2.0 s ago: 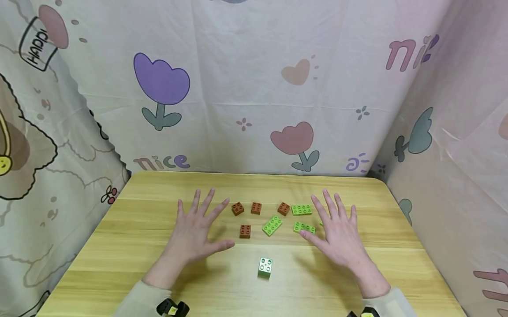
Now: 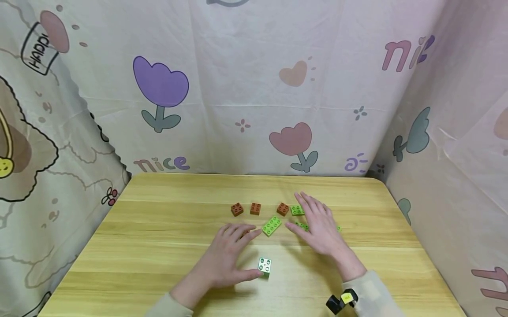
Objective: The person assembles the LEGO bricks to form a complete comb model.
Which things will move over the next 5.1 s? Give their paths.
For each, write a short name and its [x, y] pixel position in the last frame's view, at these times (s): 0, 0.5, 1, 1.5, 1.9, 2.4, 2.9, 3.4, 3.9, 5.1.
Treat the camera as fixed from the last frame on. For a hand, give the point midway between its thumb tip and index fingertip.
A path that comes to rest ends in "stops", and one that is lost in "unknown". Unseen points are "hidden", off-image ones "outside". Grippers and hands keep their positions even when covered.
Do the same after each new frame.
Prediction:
brown square brick: [283, 209] [283, 209] [283, 209] [283, 209] [283, 209] [282, 210] [280, 210] [278, 209] [278, 208] [271, 230]
left hand: [258, 255] [262, 258] [265, 262] [266, 269] [266, 270] [265, 272] [265, 270] stops
right hand: [287, 209] [282, 210] [278, 210] [279, 210] [277, 209] [277, 210] [276, 210] [274, 209] [273, 209] [265, 233]

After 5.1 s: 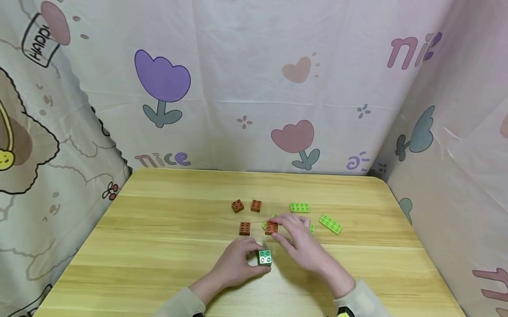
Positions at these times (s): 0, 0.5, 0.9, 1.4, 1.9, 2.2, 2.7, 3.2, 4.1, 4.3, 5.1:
brown square brick: [271, 227] [268, 236] [267, 240] [266, 244] [266, 250] [265, 253] stops
right hand: [266, 230] [262, 238] [261, 244] [260, 248] [260, 253] [259, 257] [260, 259] [259, 262] [259, 263] [259, 262] [279, 230]

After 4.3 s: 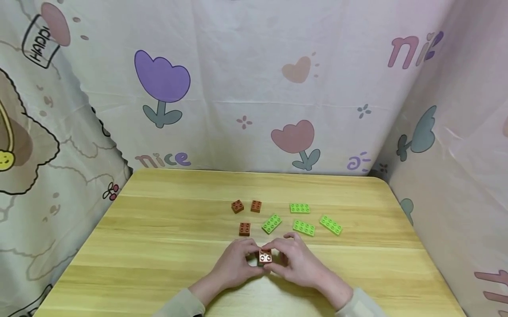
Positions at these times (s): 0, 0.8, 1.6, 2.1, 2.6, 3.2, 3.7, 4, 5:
right hand: [258, 263] [279, 231] [280, 227] [285, 227] [293, 227] [299, 229] [301, 229] [301, 228] [292, 224]

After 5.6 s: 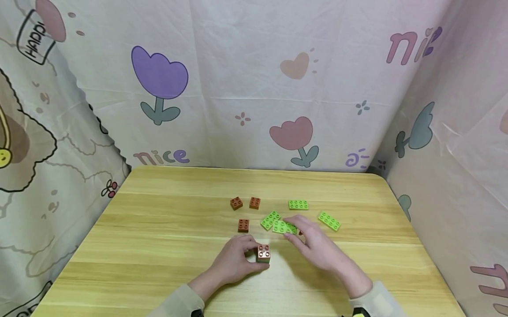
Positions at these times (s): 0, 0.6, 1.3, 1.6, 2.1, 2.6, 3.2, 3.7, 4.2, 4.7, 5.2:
lime green rectangular plate: [285, 227] [276, 239] [271, 248] stops
left hand: [263, 263] [263, 263] [262, 265] [262, 264] [264, 262] [263, 252] [263, 253] [263, 253] [263, 253] [261, 248] [244, 227]
right hand: [279, 229] [269, 241] [263, 251] stops

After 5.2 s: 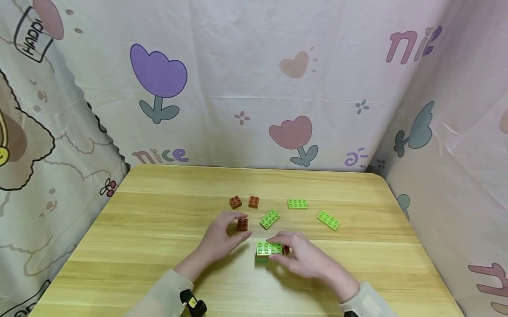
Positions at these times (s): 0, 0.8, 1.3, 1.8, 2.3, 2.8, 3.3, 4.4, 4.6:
brown square brick: [242, 225] [242, 224] [242, 224] [251, 228] [261, 245] stops
left hand: [244, 227] [241, 225] [241, 226] [251, 232] [264, 249] stops

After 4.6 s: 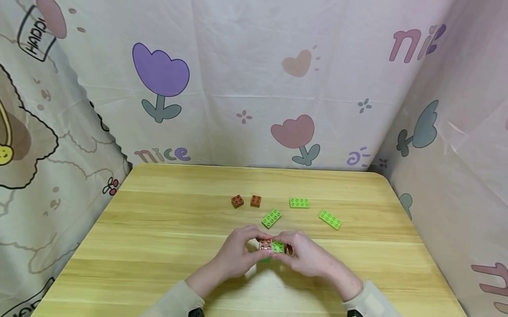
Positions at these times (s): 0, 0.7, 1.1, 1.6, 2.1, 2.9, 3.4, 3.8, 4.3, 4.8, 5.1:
lime green rectangular plate: [330, 219] [330, 219] [330, 219] [330, 219] [330, 219] [330, 219] [331, 216] [329, 212] [321, 214] [307, 217] [299, 219]
right hand: [263, 252] [265, 253] [275, 248] [294, 232] [313, 219] [325, 217] [327, 216] [324, 211] [316, 214] [300, 217] [292, 220]

